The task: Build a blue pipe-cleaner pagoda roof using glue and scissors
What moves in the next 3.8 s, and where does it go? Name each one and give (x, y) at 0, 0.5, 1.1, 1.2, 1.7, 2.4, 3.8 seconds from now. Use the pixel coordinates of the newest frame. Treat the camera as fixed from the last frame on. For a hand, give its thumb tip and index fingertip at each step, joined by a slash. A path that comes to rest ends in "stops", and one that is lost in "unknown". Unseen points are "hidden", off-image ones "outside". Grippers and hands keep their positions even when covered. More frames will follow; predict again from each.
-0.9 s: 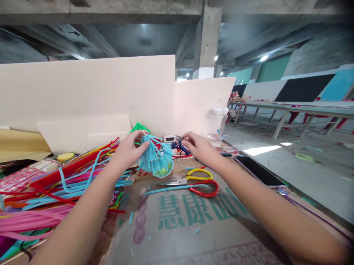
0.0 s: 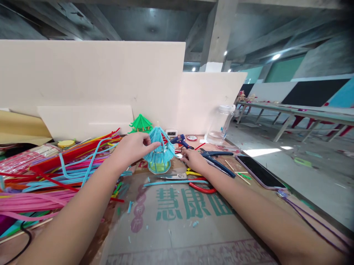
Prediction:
left hand: (159, 142)/(148, 148) (146, 137)/(140, 147) (154, 140)/(150, 149) (153, 138)/(151, 148) (152, 142)/(147, 149) (150, 133)/(147, 138) (151, 133)/(148, 133)
right hand: (181, 159)/(181, 157) (181, 159)/(182, 157) (181, 159)/(182, 157) (181, 159)/(182, 157) (181, 159)/(182, 157) (181, 159)/(181, 157) (183, 150)/(181, 150)

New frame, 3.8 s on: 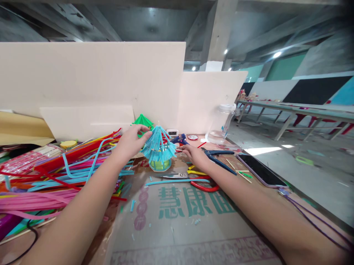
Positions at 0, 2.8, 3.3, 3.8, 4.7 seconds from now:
scissors with red and yellow handles: (186, 175) hidden hidden (197, 161) (195, 163)
left hand: (152, 133)/(150, 133) (156, 139)/(155, 127) (162, 142)/(163, 129) (159, 152)/(161, 129) (160, 154)/(163, 129)

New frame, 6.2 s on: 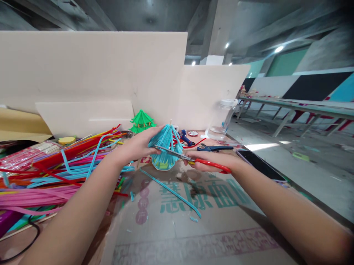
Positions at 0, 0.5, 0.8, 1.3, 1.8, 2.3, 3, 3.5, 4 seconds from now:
scissors with red and yellow handles: (191, 160) (191, 159) (192, 159) (191, 159) (194, 169) (189, 174) (199, 158) (198, 160) (197, 162)
left hand: (162, 151)/(165, 126) (164, 152)/(166, 126) (163, 152)/(167, 126) (164, 151)/(168, 126) (162, 151)/(163, 124) (165, 140)/(162, 124) (165, 142)/(163, 126) (167, 143)/(166, 126) (163, 140)/(162, 124)
right hand: (193, 167)/(188, 168) (193, 166)/(189, 167) (195, 166)/(187, 167) (190, 166)/(190, 168) (196, 181)/(187, 174) (196, 186)/(185, 172) (205, 170)/(194, 164) unknown

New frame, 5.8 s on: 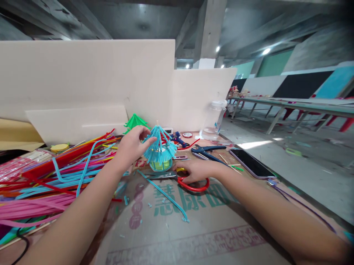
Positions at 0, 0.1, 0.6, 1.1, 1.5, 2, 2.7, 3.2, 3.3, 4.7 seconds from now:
small metal snips: (180, 158) (180, 158) (180, 158) (180, 158) (180, 158) (178, 154) (165, 140) (169, 141) stops
left hand: (156, 138)/(150, 136) (157, 138)/(150, 136) (154, 141)/(150, 142) (154, 137)/(152, 127) (155, 142)/(151, 127) (155, 144)/(152, 129) (156, 143)/(158, 130) (160, 145)/(162, 130) stops
right hand: (184, 183)/(173, 172) (184, 183)/(172, 172) (184, 183)/(173, 173) (184, 181)/(173, 173) (182, 158)/(175, 152) (179, 159)/(177, 156) (168, 141)/(166, 136) (172, 144)/(173, 138) stops

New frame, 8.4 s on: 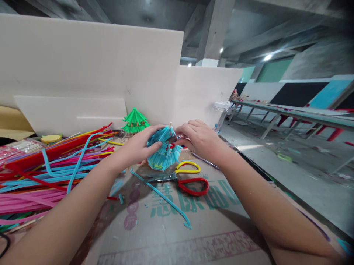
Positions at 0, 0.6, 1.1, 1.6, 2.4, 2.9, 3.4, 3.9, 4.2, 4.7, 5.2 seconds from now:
loose blue pipe cleaner: (164, 197) (164, 197) (164, 197) (164, 197) (164, 197) (164, 197) (164, 197) (164, 197) (164, 197) (165, 199) (172, 195)
small metal snips: (175, 138) (175, 139) (175, 139) (175, 138) (175, 139) (177, 134) (173, 133) (183, 124) (186, 141) hidden hidden
left hand: (162, 144)/(165, 128) (162, 144)/(166, 128) (162, 144)/(166, 128) (162, 144)/(165, 128) (162, 144)/(166, 128) (160, 141)/(161, 125) (161, 136)/(165, 134) (158, 130)/(149, 138) (146, 142)/(139, 150) (133, 177)/(137, 178) (135, 167)/(140, 171)
right hand: (174, 142)/(177, 137) (173, 144)/(176, 138) (174, 143)/(176, 138) (174, 142)/(177, 137) (172, 144)/(175, 138) (178, 138)/(180, 131) (177, 137)/(174, 129) (184, 130)/(182, 125) (185, 146)/(183, 144) (180, 182)/(173, 169) (181, 173)/(177, 172)

